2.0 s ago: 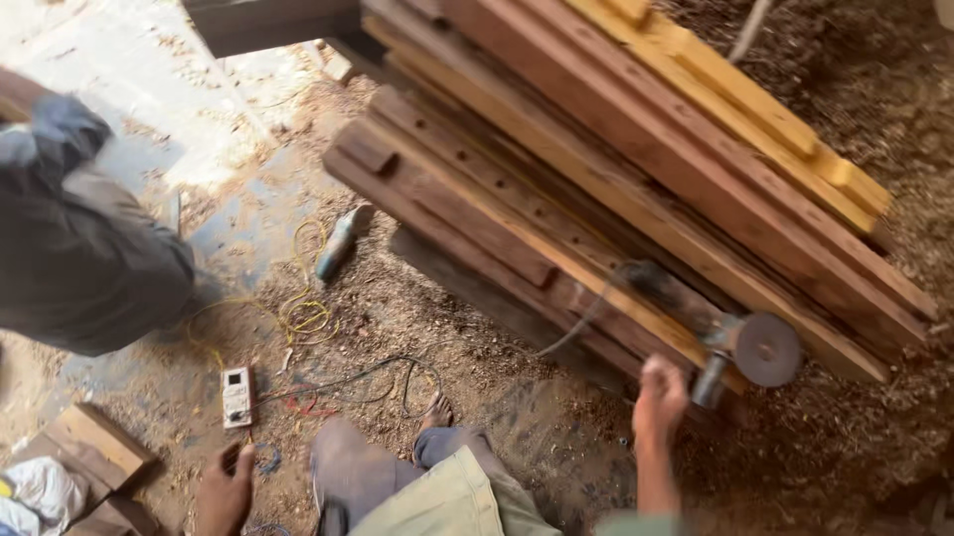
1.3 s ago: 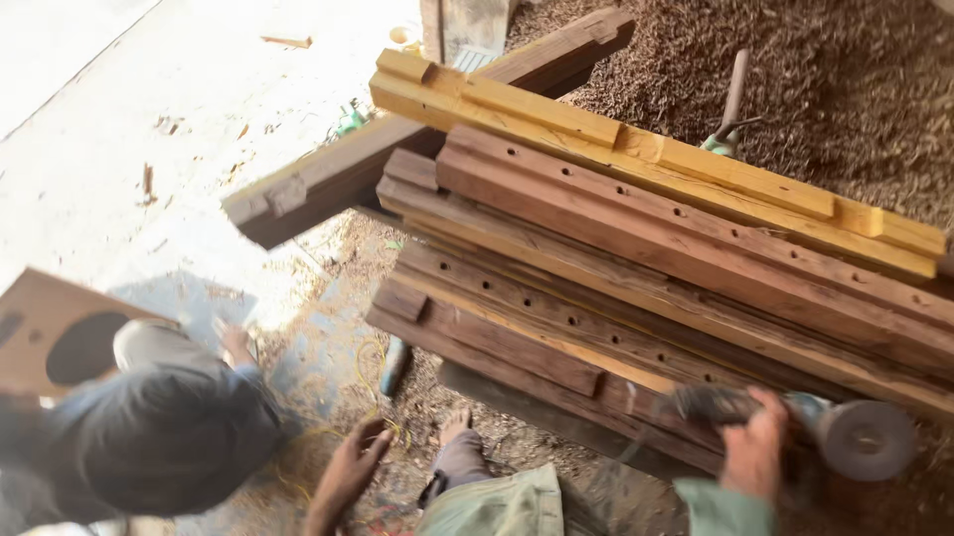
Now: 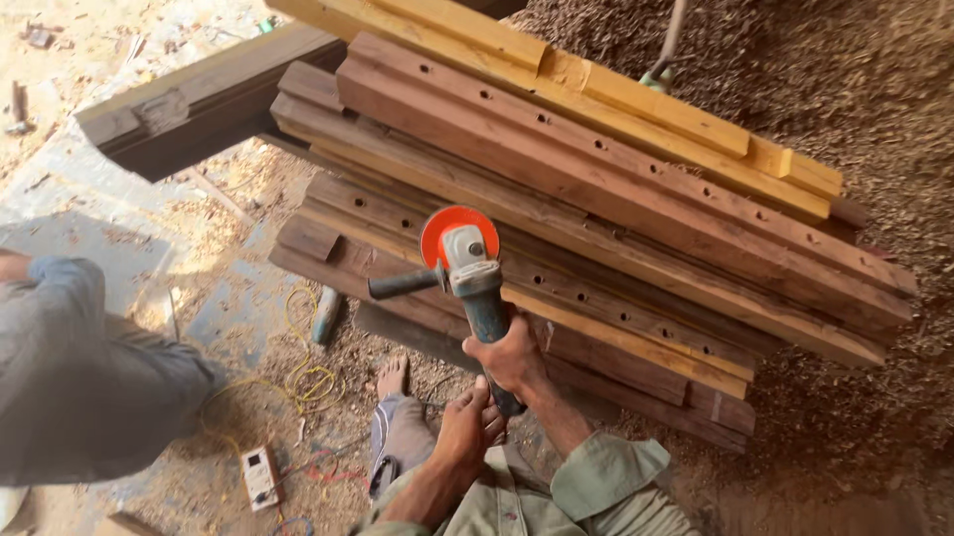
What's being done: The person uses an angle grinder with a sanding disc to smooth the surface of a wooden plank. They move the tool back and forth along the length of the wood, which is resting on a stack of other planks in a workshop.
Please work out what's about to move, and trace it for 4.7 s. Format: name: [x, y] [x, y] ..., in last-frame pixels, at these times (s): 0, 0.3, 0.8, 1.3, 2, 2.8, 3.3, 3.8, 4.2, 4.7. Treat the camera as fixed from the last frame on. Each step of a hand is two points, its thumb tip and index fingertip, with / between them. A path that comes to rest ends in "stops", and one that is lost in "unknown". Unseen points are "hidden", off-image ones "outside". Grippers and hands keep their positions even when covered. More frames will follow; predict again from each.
angle grinder with orange disc: [479, 292] [473, 299] [461, 314] [419, 291] [461, 280] [517, 313] [433, 261] [483, 294] [542, 332] [437, 273]
left hand: [481, 382]/[496, 398] [475, 389]/[487, 407] [463, 408]/[463, 412] [371, 301]/[348, 311] [417, 288]/[391, 287] [473, 318]/[450, 311] [387, 273]/[363, 271] [440, 302]/[414, 303] [498, 331]/[473, 325] [395, 281]/[371, 280]
right hand: [466, 345]/[482, 333] [463, 347]/[480, 332] [462, 367]/[482, 352] [420, 320]/[442, 329] [477, 290]/[480, 319] [525, 337]/[521, 372] [446, 263]/[451, 291] [499, 307]/[498, 340] [554, 355]/[539, 380] [457, 282]/[459, 309]

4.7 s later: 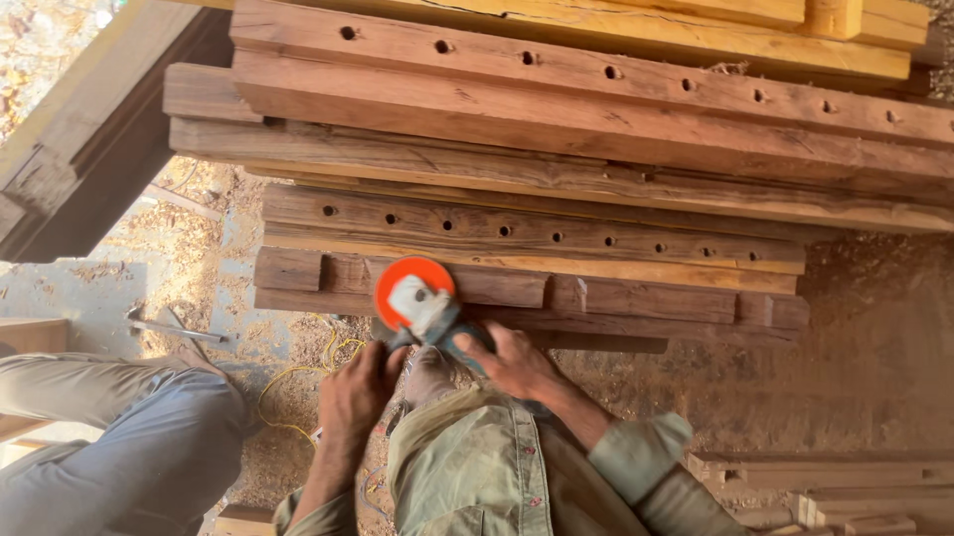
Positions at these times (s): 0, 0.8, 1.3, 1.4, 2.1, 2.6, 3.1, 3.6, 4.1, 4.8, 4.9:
angle grinder with orange disc: [443, 326] [580, 356] [571, 358] [547, 337] [478, 329] [616, 353] [722, 363] [722, 369] [677, 373] [713, 372] [666, 362]
left hand: [405, 356]/[382, 362] [536, 375]/[512, 367] [529, 372]/[507, 366] [503, 357]/[480, 354] [440, 355]/[418, 357] [571, 360]/[544, 355] [680, 361]/[653, 346] [673, 375]/[642, 353] [635, 388]/[618, 372] [670, 373]/[642, 355] [619, 372]/[595, 360]
right hand: [467, 340]/[481, 339] [597, 379]/[591, 387] [591, 378]/[583, 376] [567, 365]/[567, 380] [501, 347]/[514, 360] [633, 370]/[620, 371] [757, 387]/[713, 396] [765, 395]/[717, 396] [719, 398]/[685, 386] [749, 402]/[703, 408] [715, 395]/[670, 404]

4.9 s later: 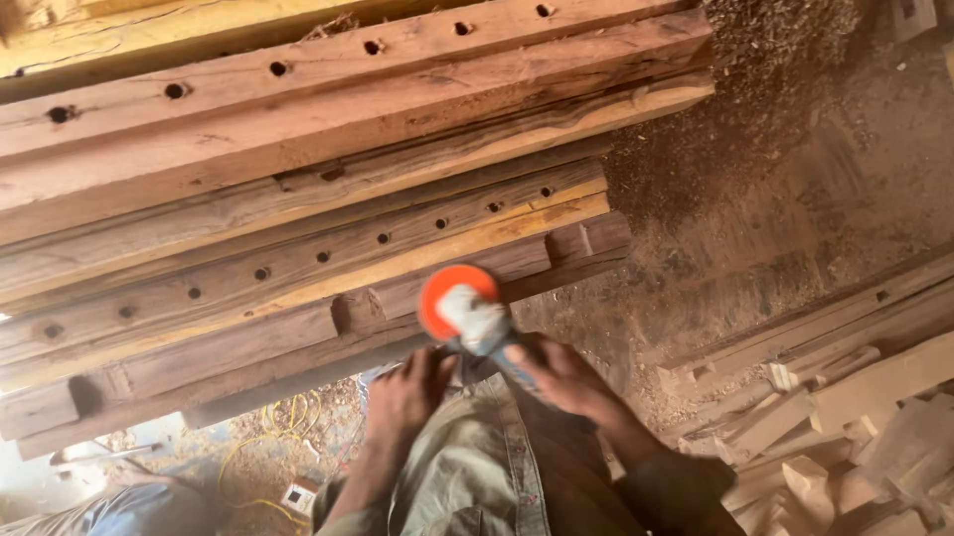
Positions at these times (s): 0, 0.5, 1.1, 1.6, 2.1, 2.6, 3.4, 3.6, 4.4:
angle grinder with orange disc: [489, 333] [522, 319] [647, 297] [624, 337] [609, 333] [496, 367] [434, 379] [405, 387] [136, 498]
left hand: [447, 365]/[428, 360] [484, 343]/[459, 343] [575, 302]/[593, 271] [576, 345]/[553, 329] [562, 344]/[543, 327] [466, 404]/[446, 405] [410, 424]/[393, 432] [382, 432]/[368, 445] outside
right hand: [523, 355]/[515, 370] [552, 335]/[545, 352] [667, 312]/[638, 327] [651, 354]/[628, 352] [635, 351]/[613, 353] [522, 383]/[525, 372] [458, 391]/[479, 383] [422, 400]/[442, 381] [120, 517]/[191, 474]

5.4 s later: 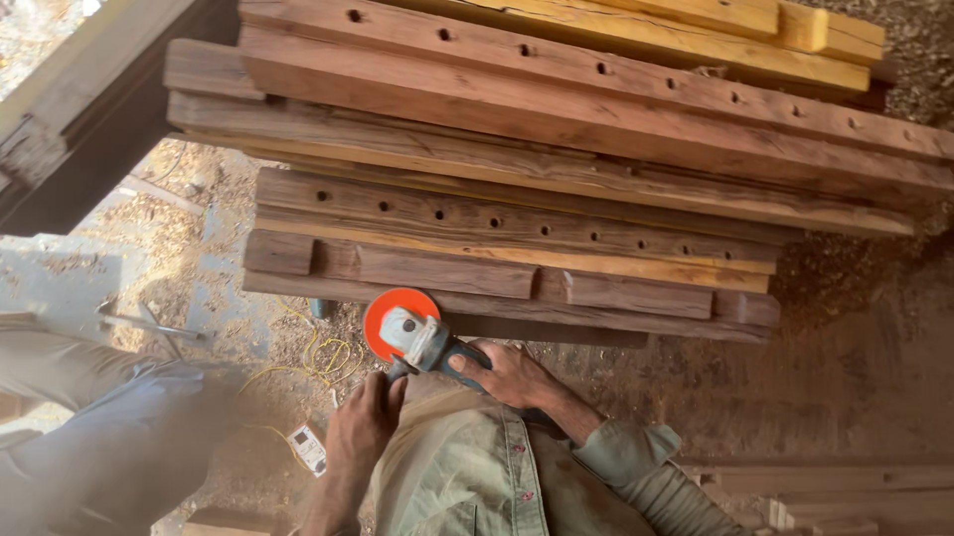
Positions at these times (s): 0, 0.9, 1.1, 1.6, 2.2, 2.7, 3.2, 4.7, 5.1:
angle grinder with orange disc: [434, 348] [685, 388] [635, 374] [382, 329] [542, 358] [710, 415] [771, 464] [769, 472] [763, 471]
dark brown notched wooden plank: [537, 293] [537, 293] [537, 293] [537, 293] [537, 293] [537, 293] [533, 280] [533, 283] [521, 282]
left hand: [403, 383]/[384, 389] [645, 389]/[625, 363] [592, 385]/[572, 370] [358, 370]/[343, 371] [506, 382]/[486, 376] [626, 386]/[617, 361] [301, 271]/[312, 239] [278, 248]/[286, 205] [251, 245]/[281, 203]
right hand: [455, 362]/[469, 367] [711, 407]/[677, 416] [664, 392]/[639, 401] [404, 342]/[429, 338] [569, 374]/[564, 385] [697, 443]/[690, 435] [741, 477]/[730, 474] [731, 480]/[721, 474] [725, 478]/[715, 473]

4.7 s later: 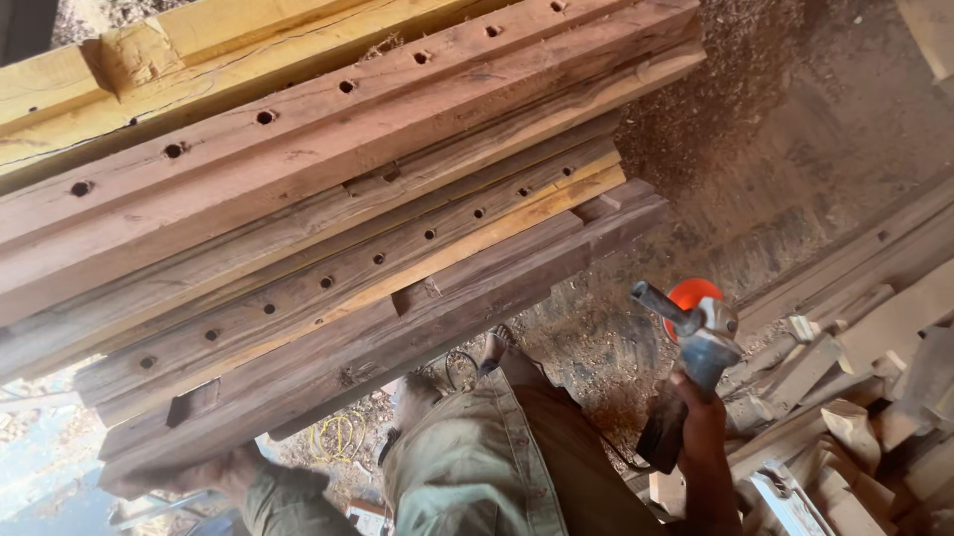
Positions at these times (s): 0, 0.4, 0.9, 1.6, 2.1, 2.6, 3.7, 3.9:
angle grinder with orange disc: [708, 350] [704, 351] [694, 340] [527, 335] [263, 461] [188, 492] [418, 362] [456, 342]
left hand: [124, 492]/[124, 436] [120, 492]/[134, 426] [357, 353]/[411, 325] [318, 428]/[345, 413] [255, 525]/outside outside [396, 411]/[374, 428] [432, 385]/[407, 400]
right hand: [679, 381]/[675, 375] [675, 380]/[671, 378] [670, 374]/[666, 370] [537, 387]/[538, 348] [271, 478]/[303, 434] [181, 519]/[232, 467] [438, 377]/[471, 371] [480, 356]/[490, 343]

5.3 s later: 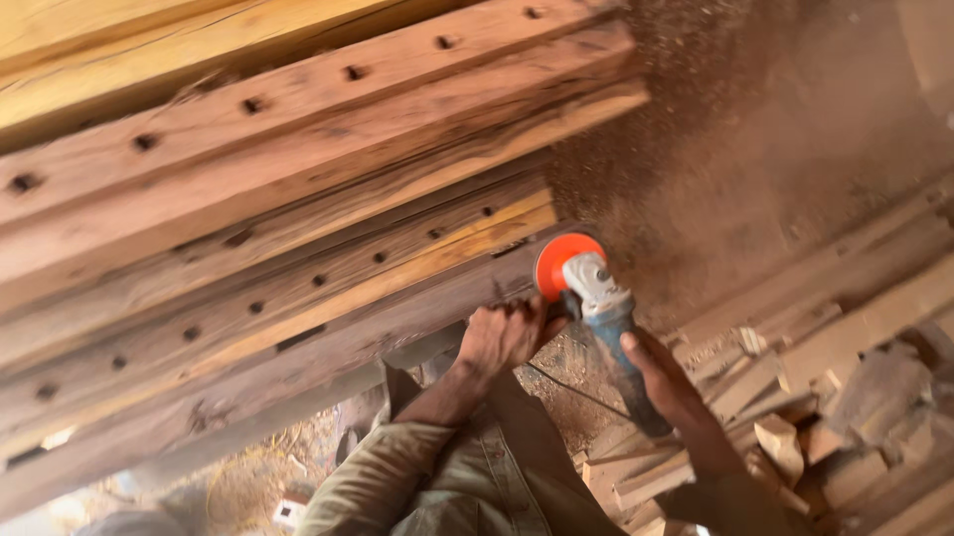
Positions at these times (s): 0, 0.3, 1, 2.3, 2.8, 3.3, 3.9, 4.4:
angle grinder with orange disc: [608, 311] [431, 355] outside [248, 448] [339, 404] [415, 388] [521, 352] [620, 323]
left hand: [561, 320]/[527, 311] [387, 397]/[359, 387] outside [227, 499]/[203, 522] [302, 458]/[279, 468] [376, 425]/[347, 430] [471, 374]/[440, 366] [573, 320]/[537, 310]
right hand: [628, 337]/[606, 338] [448, 380]/[449, 363] outside/[100, 517] [255, 480]/[310, 446] [354, 434]/[391, 415] [431, 413]/[441, 390] [538, 382]/[533, 363] [639, 346]/[614, 343]

